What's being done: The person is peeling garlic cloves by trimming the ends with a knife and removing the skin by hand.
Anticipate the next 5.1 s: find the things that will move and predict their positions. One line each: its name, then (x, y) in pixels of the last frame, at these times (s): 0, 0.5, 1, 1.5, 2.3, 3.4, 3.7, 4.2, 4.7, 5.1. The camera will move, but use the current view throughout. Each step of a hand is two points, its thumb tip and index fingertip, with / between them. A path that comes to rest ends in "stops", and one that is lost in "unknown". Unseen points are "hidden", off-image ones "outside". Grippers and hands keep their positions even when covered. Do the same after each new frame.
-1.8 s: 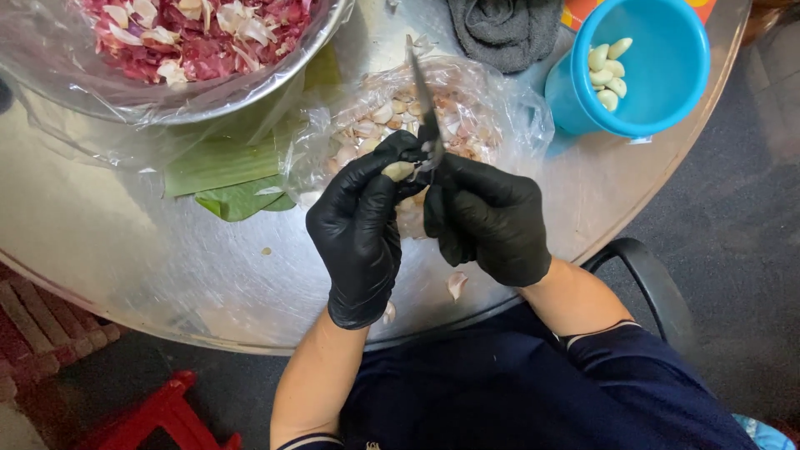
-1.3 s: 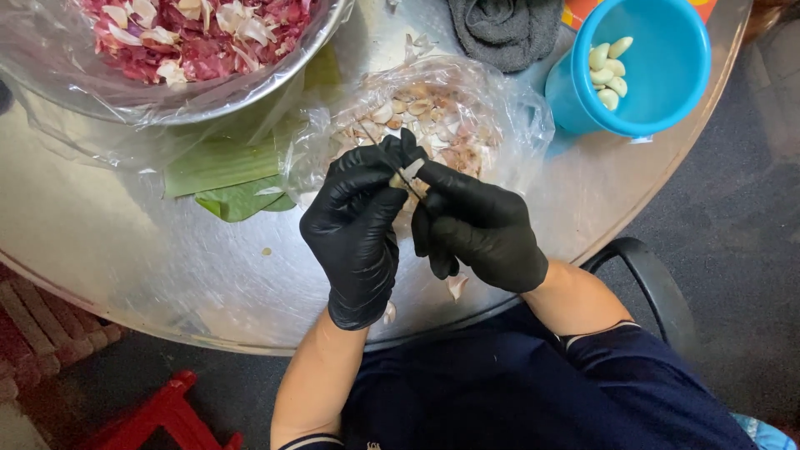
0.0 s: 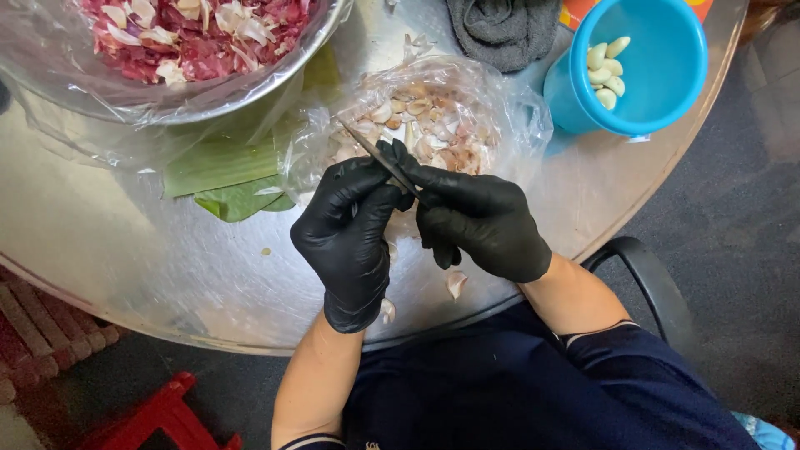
small knife with black handle: (402, 180) (401, 188) (409, 195) (412, 208) (413, 198) (425, 179) (426, 176) (455, 148) (426, 158) (408, 155)
garlic clove: (395, 184) (388, 175) (395, 176) (396, 183) (409, 181) (410, 186) (404, 177) (395, 181) (380, 174) (391, 156)
left hand: (402, 172)/(394, 172) (383, 160)/(379, 157) (388, 171)/(384, 169) (385, 174)/(389, 160) (402, 172)/(393, 177) (397, 179)/(407, 172) (390, 171)/(405, 166) (396, 169)/(393, 154) (380, 162)/(363, 147) (401, 163)/(382, 144)
right hand: (424, 220)/(411, 180) (430, 225)/(413, 174) (428, 225)/(418, 189) (427, 232)/(420, 196) (424, 225)/(417, 178) (439, 210)/(427, 177) (438, 209)/(430, 176) (461, 196)/(449, 154) (443, 195)/(425, 159) (426, 190)/(408, 158)

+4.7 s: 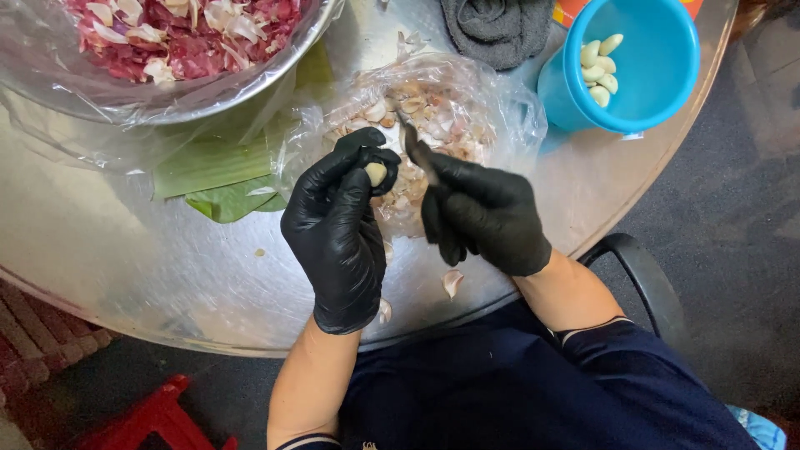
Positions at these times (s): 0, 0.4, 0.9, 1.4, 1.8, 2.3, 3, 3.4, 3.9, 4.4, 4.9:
small knife with black handle: (421, 157) (400, 156) (399, 131) (434, 108) (432, 125) (450, 126) stops
garlic clove: (375, 174) (386, 156) (383, 149) (369, 167) (394, 164) hidden hidden hidden hidden hidden hidden
garlic clove: hidden hidden hidden hidden hidden hidden hidden (430, 170) (419, 157) (423, 170) (402, 170)
left hand: (375, 162)/(357, 147) (396, 163)/(377, 143) (386, 149)/(366, 132) (368, 163)/(360, 148) (393, 160)/(377, 148) (353, 154)/(356, 133) (439, 183)/(436, 160) (432, 175)/(431, 164) (417, 166)/(414, 147) (425, 176)/(419, 152) (399, 166)/(396, 157)
right hand: (438, 195)/(420, 158) (421, 190)/(403, 157) (421, 167)/(408, 137) (434, 140)/(444, 98) (425, 151)/(433, 118) (571, 60)/(586, 46) (445, 145)/(433, 109) (452, 141)/(443, 111) (423, 165)/(425, 138) (434, 169)/(430, 157) (413, 186)/(410, 177)

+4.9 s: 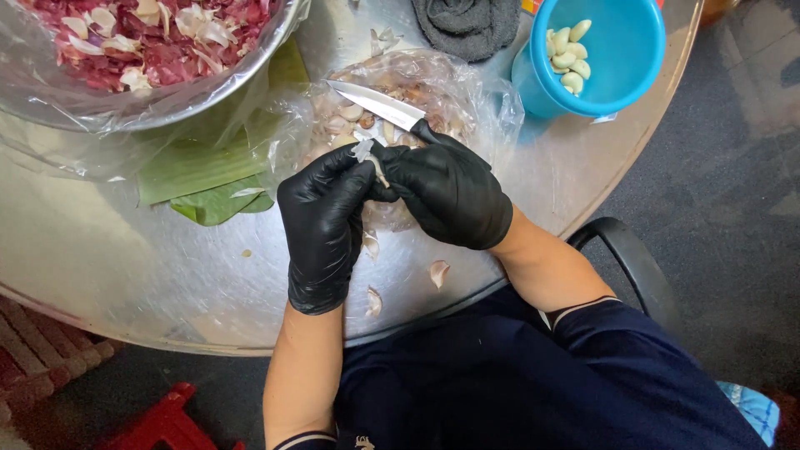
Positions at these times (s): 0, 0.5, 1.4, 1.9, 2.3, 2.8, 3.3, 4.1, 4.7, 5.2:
garlic clove: (375, 165) (392, 183) (399, 174) (384, 172) (389, 175) (388, 168) (402, 177) (369, 156) (392, 159) (398, 169)
left hand: (372, 162)/(369, 153) (394, 175)/(387, 153) (409, 185)/(396, 155) (397, 170)/(360, 117) (391, 182)/(379, 156) (388, 171)/(381, 157) (396, 177)/(395, 168) (366, 159)/(355, 141) (396, 171)/(389, 152) (395, 169)/(395, 153)
right hand: (386, 180)/(383, 171) (409, 143)/(407, 149) (407, 151)/(405, 159) (407, 167)/(400, 153) (413, 167)/(410, 173) (397, 164)/(402, 157) (404, 154)/(401, 171) (452, 123)/(444, 143) (401, 164)/(402, 158) (408, 158)/(411, 157)

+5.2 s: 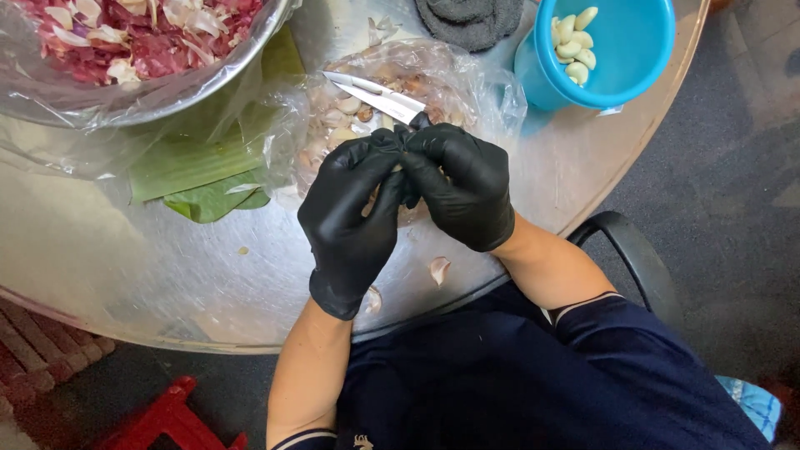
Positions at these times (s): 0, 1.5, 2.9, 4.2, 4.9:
garlic clove: (398, 166) (356, 150) (391, 175) (398, 168) (380, 162)
left hand: (395, 166)/(394, 151) (352, 153)/(354, 145) (387, 169)/(385, 156) (394, 168)/(393, 159) (379, 163)/(390, 163)
right hand: (407, 155)/(410, 153) (412, 150)/(407, 157) (402, 159)/(401, 173) (417, 163)/(412, 159) (438, 145)/(434, 151)

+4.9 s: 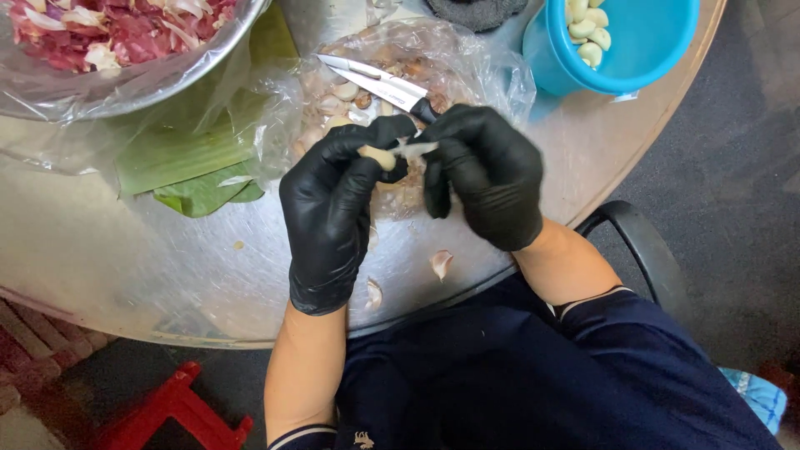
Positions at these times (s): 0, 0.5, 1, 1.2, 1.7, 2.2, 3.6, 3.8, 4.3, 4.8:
garlic clove: (378, 156) (377, 160) (386, 163) (385, 166) (391, 166) (376, 158) (382, 153) (404, 162) hidden hidden
left hand: (376, 157)/(388, 157) (373, 162)/(390, 157) (367, 160)/(384, 136) (371, 163)/(386, 130) (388, 178)/(384, 133) (370, 155)/(364, 114) (378, 156)/(372, 120) (390, 159)/(383, 141) (376, 177)/(373, 131) (344, 158)/(344, 135)
right hand: (440, 137)/(436, 143) (397, 172)/(418, 131) (388, 181)/(402, 155) (391, 178)/(391, 160) (416, 172)/(414, 180) (402, 173)/(416, 151) (427, 139)/(446, 118) (398, 179)/(405, 140) outside/(628, 13) (403, 155)/(387, 124)

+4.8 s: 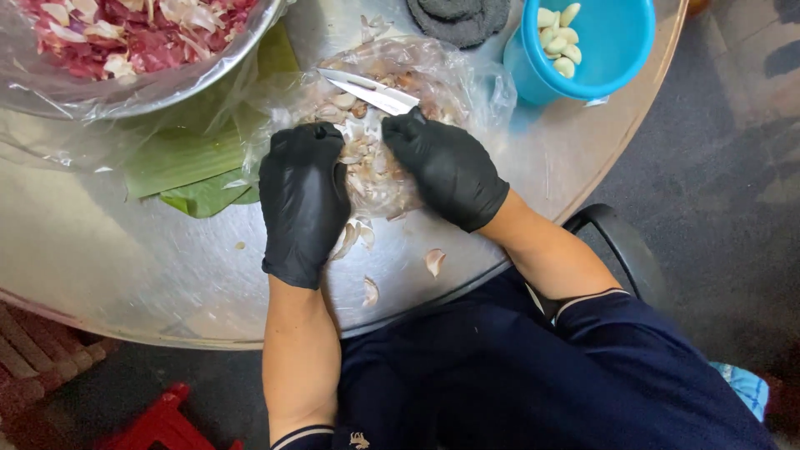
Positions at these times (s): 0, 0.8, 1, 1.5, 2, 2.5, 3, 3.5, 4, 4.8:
garlic clove: hidden hidden (369, 128) (351, 143) (359, 145) (347, 144) (356, 159) (365, 151) (362, 170) (376, 149)
left hand: (343, 165)/(343, 143) (340, 137)/(347, 125) (344, 142)/(339, 117) (351, 149)/(337, 133) (368, 153)/(353, 130) (339, 144)/(329, 117) (353, 138)/(345, 125) (356, 150)/(358, 131) (356, 148)/(364, 128) (373, 159)/(365, 136)
right hand: (397, 162)/(382, 134) (402, 147)/(393, 120) (363, 142)/(355, 101) (361, 145)/(362, 143) (368, 142)/(373, 142) (359, 167)/(348, 152) (358, 171)/(356, 149) (384, 124)/(387, 118) (369, 168)/(350, 151) (369, 145)/(377, 136)

